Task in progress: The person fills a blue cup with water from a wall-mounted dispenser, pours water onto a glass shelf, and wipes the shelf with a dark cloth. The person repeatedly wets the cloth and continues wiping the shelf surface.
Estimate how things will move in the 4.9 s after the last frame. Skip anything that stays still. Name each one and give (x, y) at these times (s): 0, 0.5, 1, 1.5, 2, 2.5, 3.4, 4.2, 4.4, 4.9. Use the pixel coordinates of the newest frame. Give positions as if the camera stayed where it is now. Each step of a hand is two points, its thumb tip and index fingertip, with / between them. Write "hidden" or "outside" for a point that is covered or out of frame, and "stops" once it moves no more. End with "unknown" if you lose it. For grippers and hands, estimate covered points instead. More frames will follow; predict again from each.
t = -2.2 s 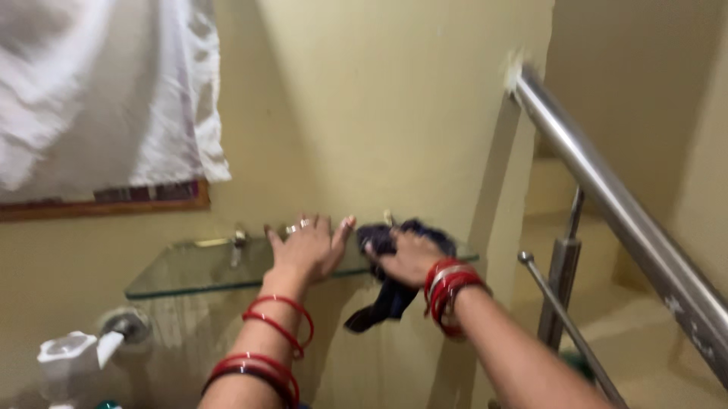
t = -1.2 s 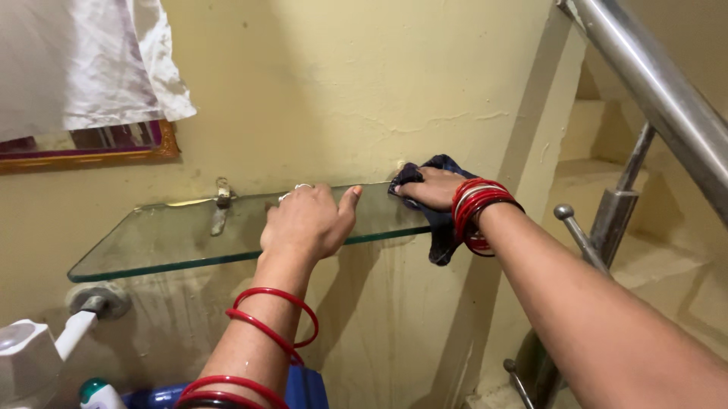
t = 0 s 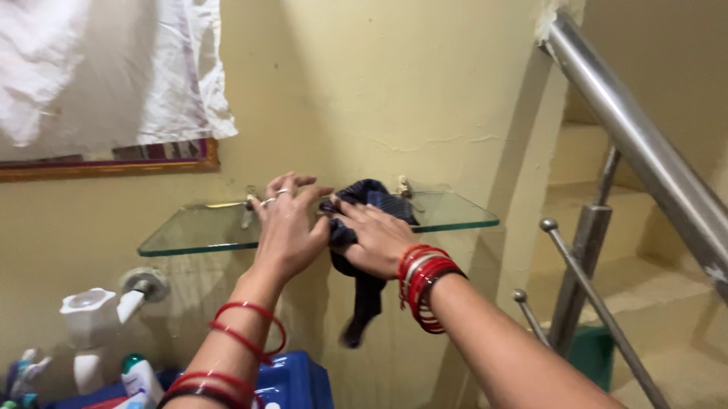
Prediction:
dark striped cloth: (366, 233) (370, 216) (303, 219) (268, 246) (264, 226) (201, 251) (218, 224) (371, 218) (404, 215) (454, 221)
left hand: (327, 219)/(326, 192) (231, 243)/(170, 198) (233, 246)/(178, 190) (217, 228)/(180, 193) (156, 217)/(156, 239) (117, 215)/(138, 237) (173, 201)/(171, 207) (288, 255)/(245, 193) (315, 250)/(269, 195) (325, 243)/(279, 196)
right hand: (340, 242)/(333, 206) (325, 203)/(357, 185) (252, 212)/(285, 209) (221, 245)/(232, 213) (246, 268)/(227, 215) (127, 269)/(176, 215) (198, 268)/(194, 240) (371, 239)/(340, 204) (406, 239)/(372, 202) (434, 241)/(415, 198)

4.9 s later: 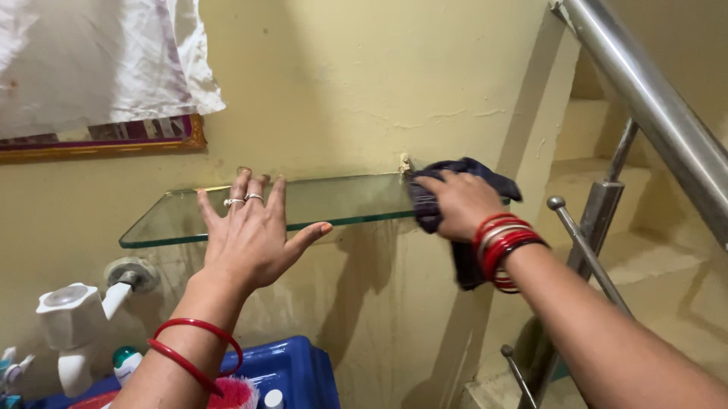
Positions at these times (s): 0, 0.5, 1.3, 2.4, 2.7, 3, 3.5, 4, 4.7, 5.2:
dark striped cloth: (462, 202) (326, 212) (466, 213) (386, 362) (325, 406) (314, 406) (283, 385) (326, 379) (404, 399) outside
left hand: (327, 229)/(274, 177) (302, 199)/(265, 162) (305, 199)/(264, 166) (350, 329)/(304, 272) (310, 372)/(305, 338) (287, 354)/(287, 344) (216, 334)/(243, 338) (280, 334)/(304, 346) (392, 368)/(392, 377) (355, 317)/(375, 324)
right hand: (441, 224)/(420, 178) (291, 243)/(287, 195) (447, 208)/(439, 176) (384, 314)/(370, 317) (348, 333)/(308, 341) (334, 347)/(296, 352) (321, 360)/(324, 359) (369, 322)/(365, 325) (404, 294)/(406, 296) (414, 404)/(413, 397)

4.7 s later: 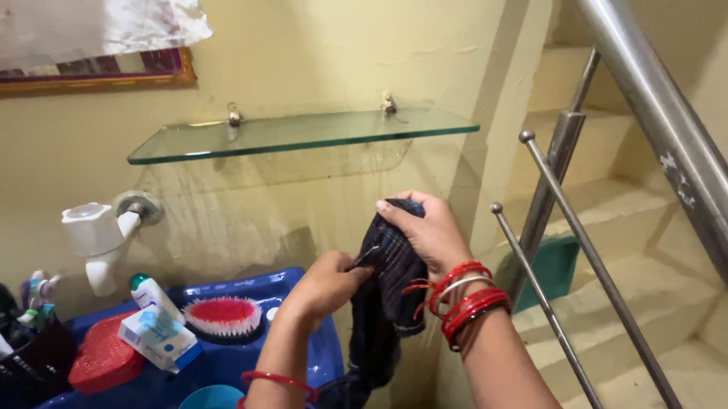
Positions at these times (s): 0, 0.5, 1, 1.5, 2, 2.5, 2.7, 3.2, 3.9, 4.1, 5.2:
dark striped cloth: (382, 290) (384, 306) (373, 297) (381, 193) (353, 37) (350, 133) (353, 138) (279, 151) (365, 135) (312, 142) (299, 151)
left hand: (373, 269)/(374, 280) (342, 229)/(360, 236) (340, 240)/(333, 234) (300, 179)/(318, 189) outside (256, 45)/(234, 7) (262, 50)/(242, 12) (285, 62)/(269, 19) (245, 93)/(227, 60) (237, 135)/(219, 109) (248, 163)/(227, 143)
right hand: (381, 205)/(383, 209) (389, 290)/(391, 293) (372, 226)/(353, 242) (411, 107)/(409, 137) (362, 40)/outside (332, 137)/(321, 128) (326, 142)/(324, 131) (236, 167)/(232, 147) (335, 140)/(335, 135) (275, 141)/(257, 127) (338, 139)/(312, 127)

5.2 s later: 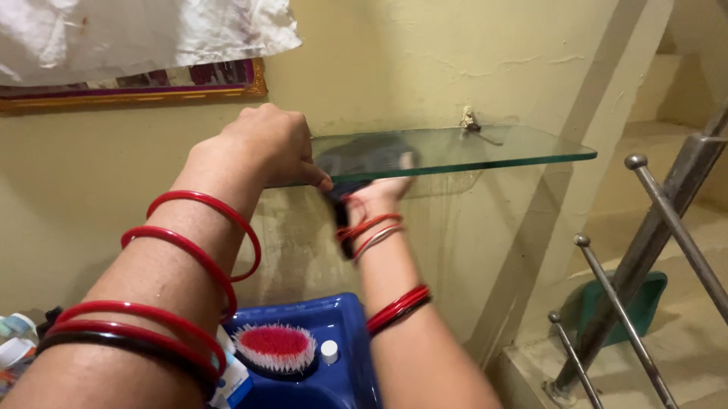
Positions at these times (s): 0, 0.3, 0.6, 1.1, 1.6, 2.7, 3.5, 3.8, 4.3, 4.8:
dark striped cloth: (364, 168) (329, 185) (404, 168) (398, 166) (276, 191) (237, 204) (370, 237) (482, 44) (408, 152) (308, 184)
left hand: (322, 190)/(299, 166) (324, 187)/(303, 159) (323, 190)/(299, 165) (325, 190)/(298, 170) (229, 187)/(224, 180) (231, 184)/(223, 170) (316, 118)/(269, 135) (445, 78)/(403, 113) (383, 116)/(370, 110) (325, 92)/(306, 74)
right hand: (408, 156)/(379, 142) (383, 151)/(358, 136) (457, 144)/(435, 132) (447, 150)/(423, 133) (333, 168)/(301, 155) (259, 165)/(232, 165) (407, 179)/(373, 193) outside (440, 111)/(433, 106) (286, 209)/(308, 161)

